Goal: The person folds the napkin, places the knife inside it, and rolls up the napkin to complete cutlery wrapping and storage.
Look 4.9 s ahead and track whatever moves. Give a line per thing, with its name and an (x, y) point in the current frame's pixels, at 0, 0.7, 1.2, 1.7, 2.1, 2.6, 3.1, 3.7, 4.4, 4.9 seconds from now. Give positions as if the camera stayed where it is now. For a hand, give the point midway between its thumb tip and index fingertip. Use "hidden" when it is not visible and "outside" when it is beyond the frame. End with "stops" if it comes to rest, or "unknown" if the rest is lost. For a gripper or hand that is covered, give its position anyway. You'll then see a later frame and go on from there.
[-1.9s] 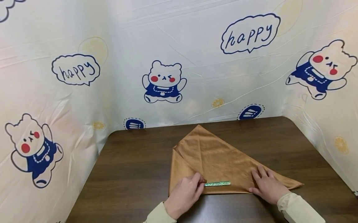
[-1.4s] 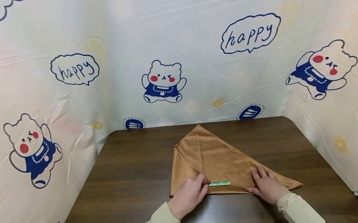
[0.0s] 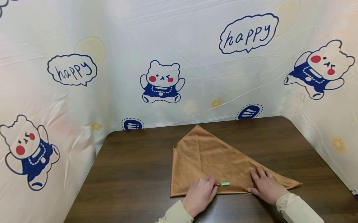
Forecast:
left hand: (212, 187) (214, 191) (208, 194) (189, 194) (192, 195) (194, 198) (182, 197) (174, 200) stops
right hand: (244, 181) (244, 181) (244, 181) (244, 181) (244, 181) (244, 181) (247, 181) (261, 179) (277, 181) (279, 183)

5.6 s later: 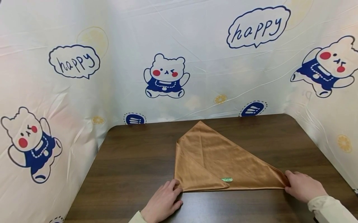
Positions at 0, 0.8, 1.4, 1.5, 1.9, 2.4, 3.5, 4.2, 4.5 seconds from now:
brown cloth napkin: (216, 161) (215, 161) (215, 161) (214, 161) (213, 161) (213, 161) (211, 161) (208, 161) (207, 160)
right hand: (281, 184) (271, 184) (265, 182) (264, 182) (261, 183) (255, 182) (244, 180) (234, 178) (231, 177)

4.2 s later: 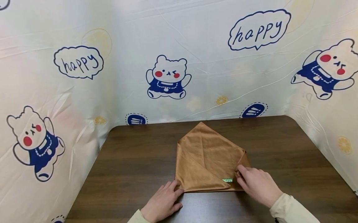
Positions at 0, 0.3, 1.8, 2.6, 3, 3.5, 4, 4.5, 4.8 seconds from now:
brown cloth napkin: (209, 161) (208, 160) (204, 159) stops
left hand: (178, 200) (178, 200) (178, 200) (178, 200) (178, 197) (176, 193) (176, 188) (177, 188) (174, 186)
right hand: (235, 178) (232, 178) (212, 174) (200, 175) (194, 176) (188, 178) (185, 182) (183, 187) (188, 188)

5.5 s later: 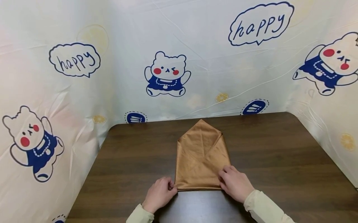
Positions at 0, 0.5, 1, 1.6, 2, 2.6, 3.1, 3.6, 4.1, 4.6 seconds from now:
left hand: (169, 189) (174, 185) (177, 193) (175, 190) (175, 190) (171, 188) (171, 189) (173, 189) (171, 190) (168, 190)
right hand: (216, 183) (220, 183) (221, 183) (224, 187) (226, 186) (227, 185) (228, 188) stops

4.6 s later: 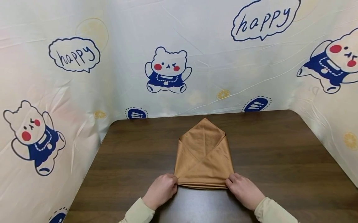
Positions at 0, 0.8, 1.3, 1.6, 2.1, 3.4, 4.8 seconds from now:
right hand: (225, 186) (226, 185) (224, 184) (224, 184) (223, 181) (220, 180) (217, 183)

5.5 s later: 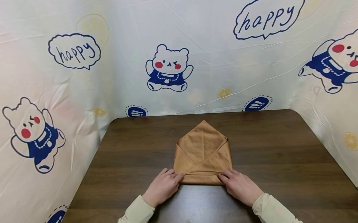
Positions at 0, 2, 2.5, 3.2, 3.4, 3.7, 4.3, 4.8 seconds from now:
left hand: (174, 182) (172, 174) (173, 175) stops

